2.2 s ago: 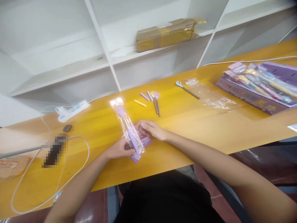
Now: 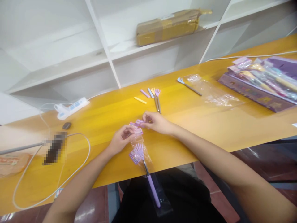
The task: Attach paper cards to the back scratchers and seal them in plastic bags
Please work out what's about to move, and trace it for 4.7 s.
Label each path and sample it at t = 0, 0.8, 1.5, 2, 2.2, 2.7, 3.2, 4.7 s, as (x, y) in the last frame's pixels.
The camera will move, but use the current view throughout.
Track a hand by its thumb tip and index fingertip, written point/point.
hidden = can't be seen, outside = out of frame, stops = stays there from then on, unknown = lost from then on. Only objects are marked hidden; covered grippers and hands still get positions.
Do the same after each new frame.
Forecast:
pink and purple paper card: (139, 123) (136, 126) (136, 129) (135, 127) (134, 127) (133, 130) (133, 130) (136, 136)
left hand: (136, 135)/(134, 131) (138, 140)/(137, 133) (127, 134)/(135, 129) (128, 131)/(132, 127) (127, 130)/(132, 127) (127, 131)/(131, 126) (128, 130)/(132, 125) (131, 131)/(135, 127)
right hand: (140, 125)/(145, 122) (139, 129)/(144, 126) (139, 133)/(143, 131) (138, 129)/(142, 126) (138, 129)/(140, 125) (139, 128)/(137, 127) (139, 128)/(138, 128) (139, 130)/(140, 134)

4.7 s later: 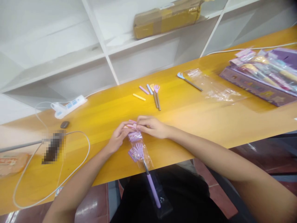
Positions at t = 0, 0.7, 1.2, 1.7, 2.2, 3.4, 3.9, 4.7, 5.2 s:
purple back scratcher in clear bag: (147, 171) (147, 174) (148, 174) (148, 174) (139, 136) hidden (261, 70) hidden hidden
pink and purple paper card: (135, 134) (135, 136) (136, 137) (136, 136) (117, 120) hidden (246, 54) hidden hidden
purple paper card: (134, 154) (134, 154) (134, 154) (134, 154) (134, 154) (134, 154) (134, 154) (130, 147) (128, 147)
blue claw with telescopic metal rod: (188, 81) (188, 81) (188, 81) (188, 81) (188, 81) (188, 81) (188, 81) (180, 81) (161, 85)
left hand: (129, 129)/(133, 125) (138, 141)/(136, 133) (137, 140)/(136, 133) (140, 154)/(143, 130) (125, 123)/(120, 119) (120, 122)/(124, 118) (129, 130)/(132, 128) (136, 150)/(136, 144) (136, 141)/(136, 140)
right hand: (137, 128)/(139, 132) (138, 144)/(140, 134) (139, 143)/(140, 135) (140, 143)/(144, 131) (142, 149)/(143, 141) unknown

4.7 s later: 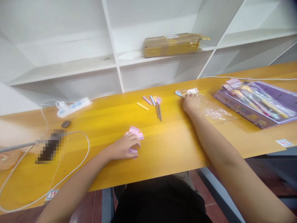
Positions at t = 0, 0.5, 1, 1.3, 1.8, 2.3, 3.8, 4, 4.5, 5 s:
purple paper card: (133, 152) (131, 152) (131, 151) (127, 151) (129, 151) stops
blue claw with telescopic metal rod: (183, 97) (167, 98) (155, 102) (159, 103) (145, 141) (164, 119) (155, 122) (154, 122) (152, 124) (150, 124)
light blue handle sleeve: (153, 100) (153, 100) (153, 100) (151, 103) (128, 133) (131, 133) (131, 134) (130, 135) stops
left hand: (138, 155)/(139, 150) (138, 147)/(139, 146) (138, 158)/(138, 147) (136, 144)/(134, 138) (129, 129)/(131, 134) (133, 134)/(137, 133) (132, 135)/(133, 132) stops
right hand: (188, 99)/(188, 97) (166, 99)/(167, 100) (152, 104)/(157, 103) (153, 104)/(158, 106) (140, 140)/(139, 137) (166, 109)/(157, 119) (165, 108)/(156, 119) (164, 109)/(156, 119) (161, 111)/(155, 121) (161, 111)/(154, 122)

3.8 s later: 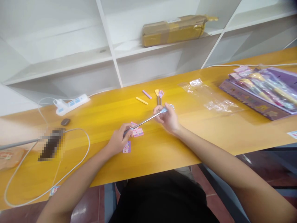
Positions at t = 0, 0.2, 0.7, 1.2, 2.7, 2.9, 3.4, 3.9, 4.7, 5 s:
blue claw with telescopic metal rod: (151, 118) (151, 118) (150, 119) (149, 120) (156, 115) (155, 115) (153, 117) (153, 118) (152, 123) (152, 125)
light blue handle sleeve: (129, 131) (129, 131) (129, 132) (128, 132) (135, 129) (135, 129) (135, 129) (135, 129) (136, 132) (137, 133)
left hand: (131, 131)/(132, 128) (131, 132)/(132, 128) (131, 132)/(132, 129) (131, 132)/(132, 129) (133, 132)/(132, 136) (132, 132)/(132, 135) (132, 132)/(132, 134) (132, 132)/(132, 135) (133, 134)/(134, 136) (134, 135)/(136, 136)
right hand: (164, 102)/(155, 114) (163, 104)/(155, 114) (160, 105)/(154, 116) (160, 105)/(153, 117) (169, 97)/(162, 108) (168, 99)/(160, 109) (165, 102)/(158, 112) (164, 104)/(156, 115) (163, 111)/(152, 122) (161, 114)/(150, 125)

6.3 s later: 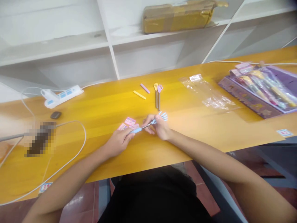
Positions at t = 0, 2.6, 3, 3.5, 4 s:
blue claw with telescopic metal rod: (150, 124) (209, 108) (192, 105) (148, 125) (139, 132)
light blue handle sleeve: (135, 131) (134, 145) (133, 141) (129, 142) (130, 140)
left hand: (133, 133)/(132, 138) (140, 144)/(132, 149) (138, 142)/(131, 148) (138, 146)/(135, 143) (138, 143)/(135, 143)
right hand: (157, 114)/(145, 127) outside/(279, 63) (251, 54)/(233, 65) (171, 96)/(148, 117) (147, 117)/(135, 132)

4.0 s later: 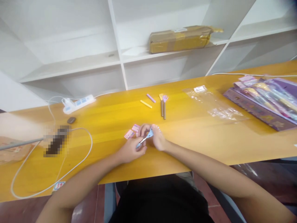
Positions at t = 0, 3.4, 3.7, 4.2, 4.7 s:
blue claw with telescopic metal rod: (147, 138) (204, 108) (160, 128) (149, 139) (150, 137)
light blue handle sleeve: (139, 145) (145, 147) (140, 146) (141, 148) (143, 143)

